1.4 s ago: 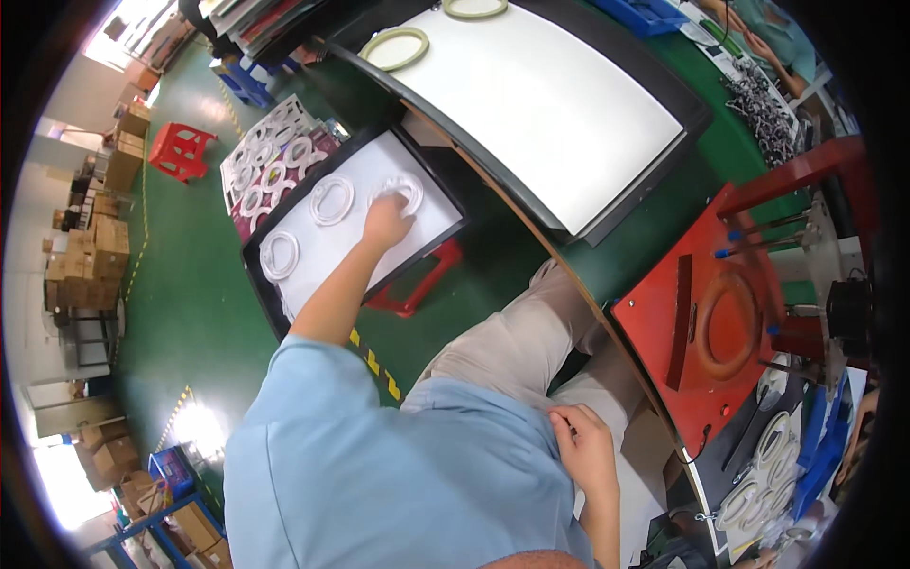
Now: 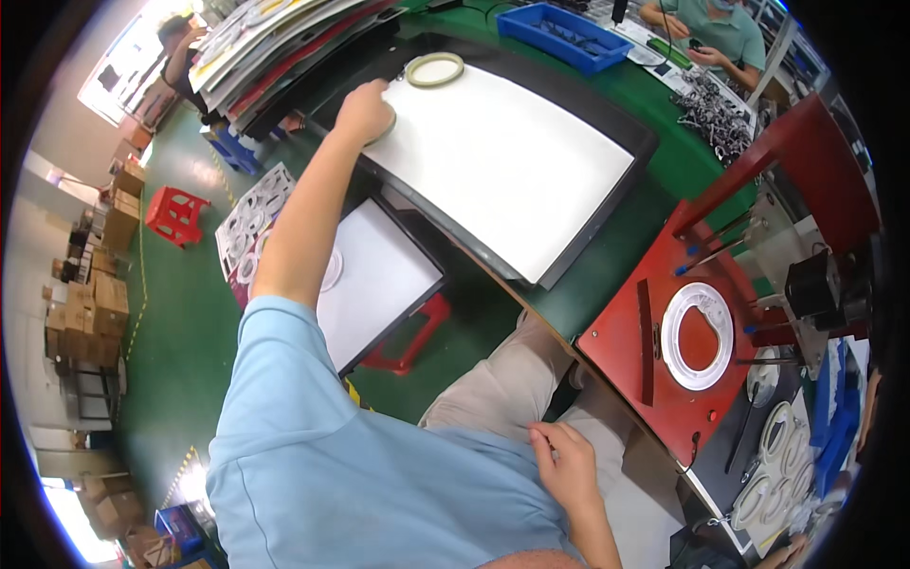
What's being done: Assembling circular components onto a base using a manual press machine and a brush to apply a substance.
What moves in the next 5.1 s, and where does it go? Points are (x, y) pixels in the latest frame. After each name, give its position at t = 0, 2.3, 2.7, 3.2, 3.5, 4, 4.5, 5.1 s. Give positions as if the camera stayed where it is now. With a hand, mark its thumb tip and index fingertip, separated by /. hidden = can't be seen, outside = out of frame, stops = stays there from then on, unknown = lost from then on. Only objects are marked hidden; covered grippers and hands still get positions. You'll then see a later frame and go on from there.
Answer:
beige toothed ring with strap and clip: (370, 122) (612, 392) (612, 394) (600, 431) (633, 455) (600, 455) (598, 443) (566, 411)
black brush: (745, 427) (744, 419) (778, 405) (776, 427) (732, 449) (693, 428) (687, 506) (758, 430)
left hand: (380, 105)/(387, 88) (606, 394)/(624, 374) (607, 397)/(624, 376) (606, 400)/(643, 386) (639, 405)/(685, 400) (602, 384)/(652, 386) (611, 441)/(646, 447) (588, 395)/(627, 395)
right hand: (534, 435)/(533, 430) (738, 431)/(746, 433) (775, 408)/(777, 410) (768, 456)/(765, 448) (727, 480)/(731, 465) (701, 465)/(715, 445) (697, 535)/(707, 515) (745, 454)/(748, 444)

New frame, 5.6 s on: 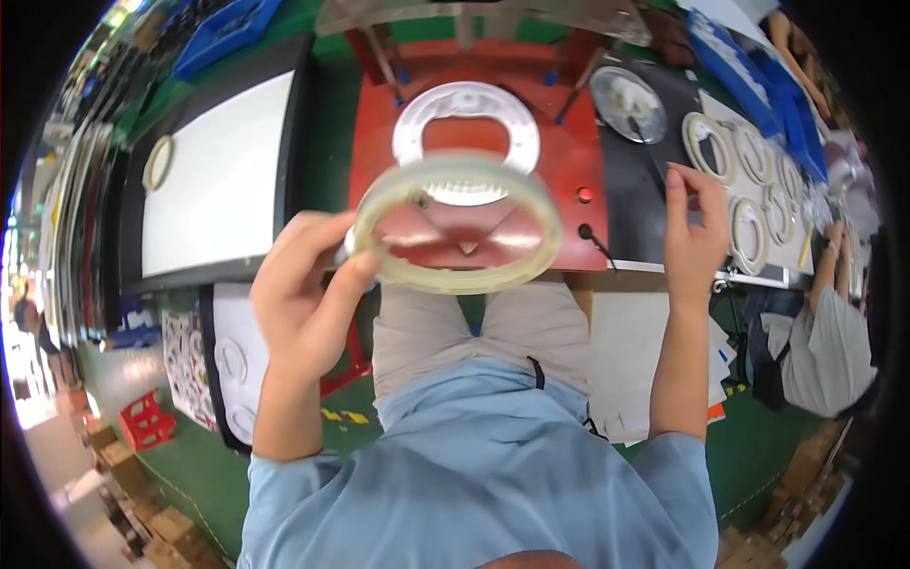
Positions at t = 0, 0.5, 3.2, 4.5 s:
beige toothed ring with strap and clip: (456, 223) (473, 146) (447, 114) (480, 113)
black brush: (654, 161) (629, 170) stops
left hand: (371, 261)/(365, 221) (416, 156)/(390, 155) (483, 158)/(461, 114) (372, 197)/(360, 165)
right hand: (671, 178)/(674, 169) (440, 220)/(448, 187) (693, 14)/(690, 2) (593, 196)/(590, 164)

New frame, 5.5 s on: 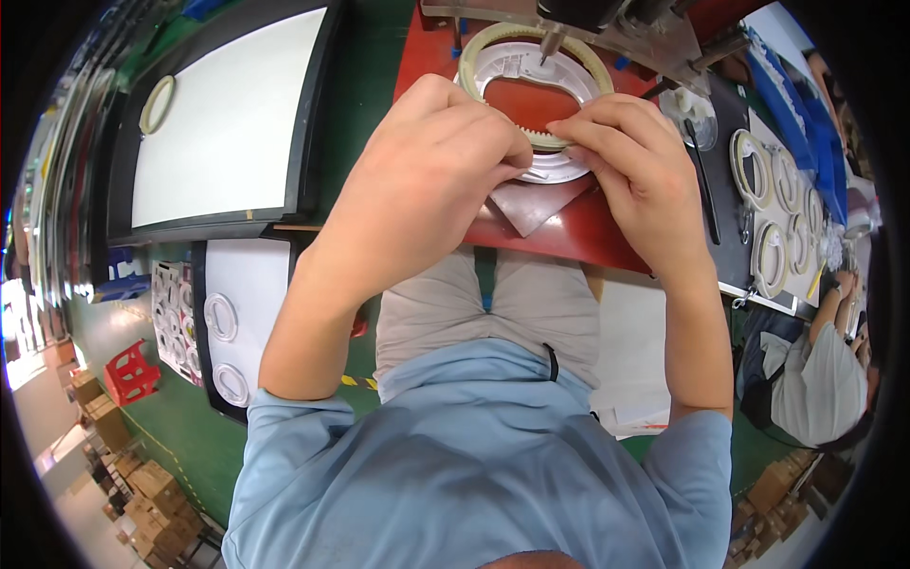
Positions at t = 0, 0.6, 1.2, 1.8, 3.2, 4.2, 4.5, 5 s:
white plastic ring housing: (530, 114) (530, 114) (530, 114) (530, 114) (524, 116) (505, 103) (500, 110) (683, 245)
beige toothed ring with strap and clip: (536, 88) (539, 84) (543, 86) (546, 100) (534, 112) (490, 97) (475, 100) (635, 219)
left hand: (494, 166)/(514, 154) (475, 154)/(483, 140) (467, 182)/(490, 156) (462, 183)/(482, 143) (481, 97)/(487, 77) (457, 78)/(431, 59) (424, 92)/(430, 91) (573, 259)/(567, 213)
right hand: (575, 149)/(569, 129) (556, 145)/(556, 122) (555, 155)/(552, 130) (537, 170)/(533, 148) (544, 102)/(574, 56) unknown

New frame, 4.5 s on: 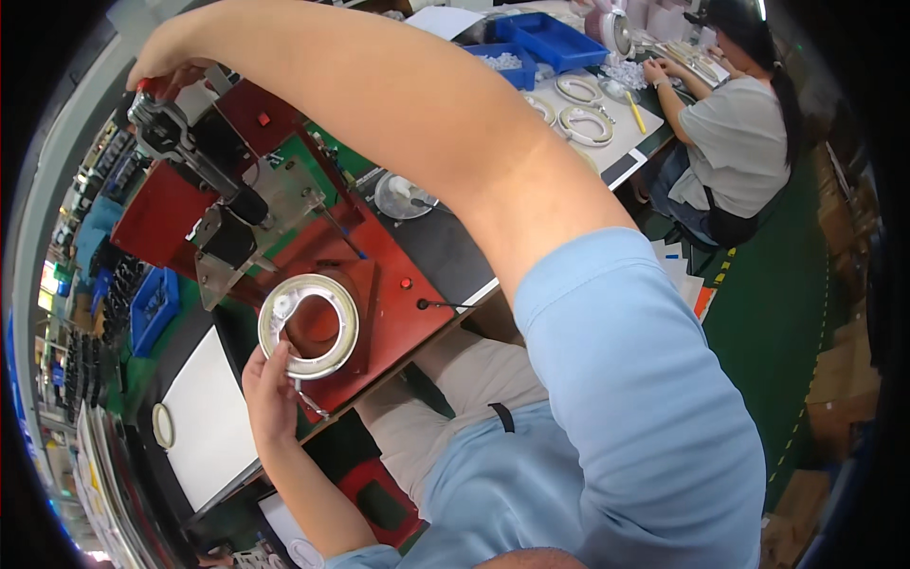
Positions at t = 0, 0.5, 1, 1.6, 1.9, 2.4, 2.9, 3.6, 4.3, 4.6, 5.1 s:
white plastic ring housing: (307, 327) (388, 311) (596, 140) hidden hidden hidden hidden hidden hidden hidden hidden
beige toothed ring with strap and clip: (307, 326) (388, 311) (596, 140) hidden hidden hidden hidden hidden hidden hidden hidden
white plastic ring housing: (304, 553) (304, 553) (304, 553) (304, 553) (304, 553) (307, 551) (313, 540) (317, 312) stops
beige toothed ring with strap and clip: (164, 425) (164, 425) (164, 425) (164, 425) (164, 425) (164, 425) (164, 425) (164, 425) (171, 416) (177, 422) (197, 422)
left hand: (277, 346)/(283, 342) (367, 364)/(365, 343) (511, 360)/(508, 346) (443, 412)/(436, 404) (291, 480)/(294, 477) (330, 544)/(320, 549) (315, 533)/(319, 534) (348, 351)/(332, 331) (168, 425)/(156, 426) (169, 433)/(154, 425) (185, 433)/(185, 441)
right hand: (122, 89)/(134, 106) (448, 297)/(431, 291) (622, 144)/(611, 154) (620, 127)/(622, 135) (610, 113)/(603, 122) (463, 394)/(464, 400) (438, 435)/(438, 439) (399, 386)/(389, 388) (433, 450)/(408, 445) (438, 450)/(424, 444) (403, 458)/(392, 458)

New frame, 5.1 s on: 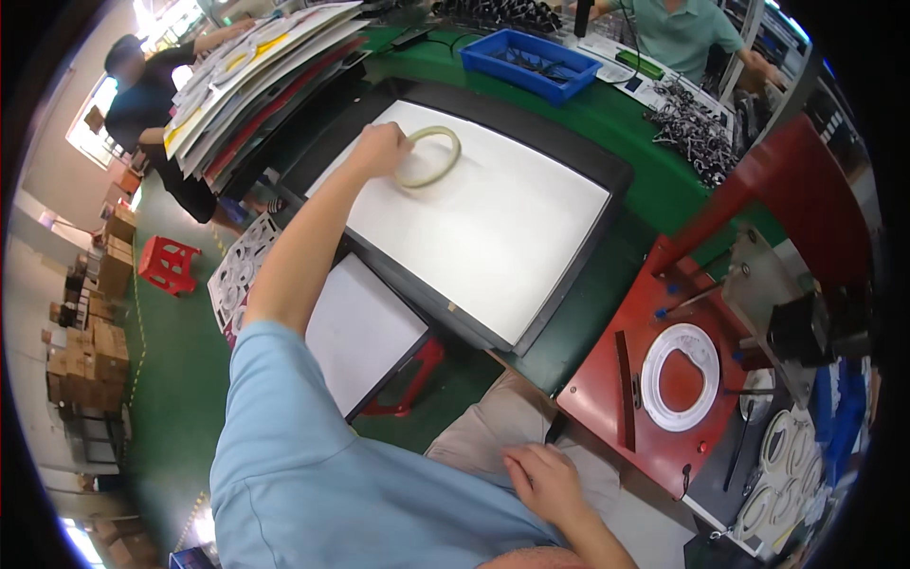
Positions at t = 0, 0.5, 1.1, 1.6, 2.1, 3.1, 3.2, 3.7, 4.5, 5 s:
beige toothed ring with strap and clip: (425, 156) (546, 406) (641, 475) (609, 465) (591, 469) (635, 507) (627, 510) (610, 515) (613, 479) (620, 508)
black brush: (739, 445) (739, 445) (739, 445) (738, 429) (773, 407) (689, 475) (667, 473) (674, 504) (757, 439) (746, 428)
left hand: (407, 148)/(394, 148) (525, 373)/(527, 345) (575, 467)/(599, 442) (567, 463)/(590, 432) (553, 462)/(580, 438) (608, 462)/(650, 455) (598, 458)/(639, 457) (580, 475)/(617, 473) (585, 467)/(621, 463) (588, 465)/(625, 458)
right hand: (513, 464)/(510, 453) (579, 428)/(576, 408) (669, 482)/(669, 477) (740, 449)/(747, 447) (773, 425)/(775, 421) (712, 517)/(715, 496) (697, 509)/(702, 490) (705, 553)/(713, 528) (746, 476)/(750, 462) (743, 456)/(752, 447)

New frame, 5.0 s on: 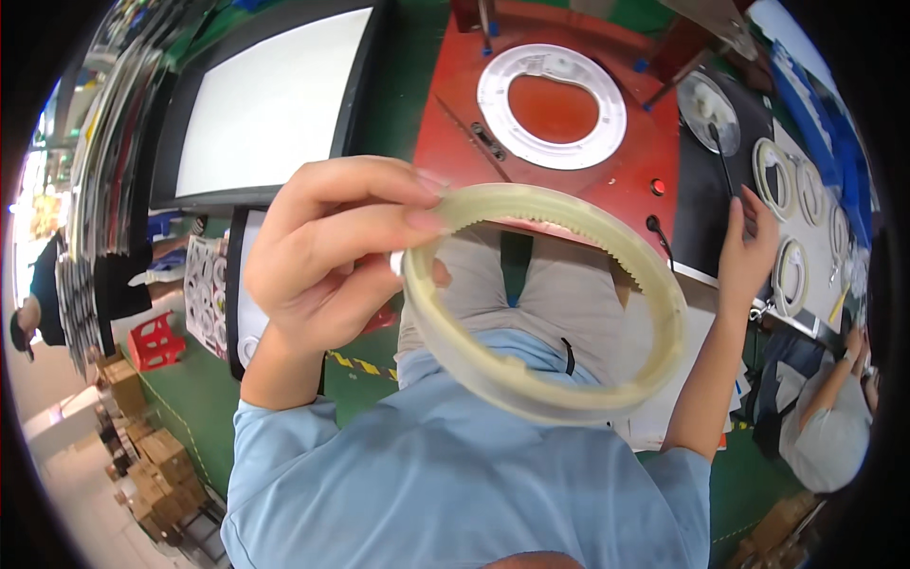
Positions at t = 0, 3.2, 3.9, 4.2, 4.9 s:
beige toothed ring with strap and clip: (543, 302) (569, 84) (557, 81) stops
left hand: (426, 255)/(430, 214) (576, 143)/(557, 98) (448, 171)/(424, 126) (447, 147)/(434, 103) (514, 145)/(523, 134)

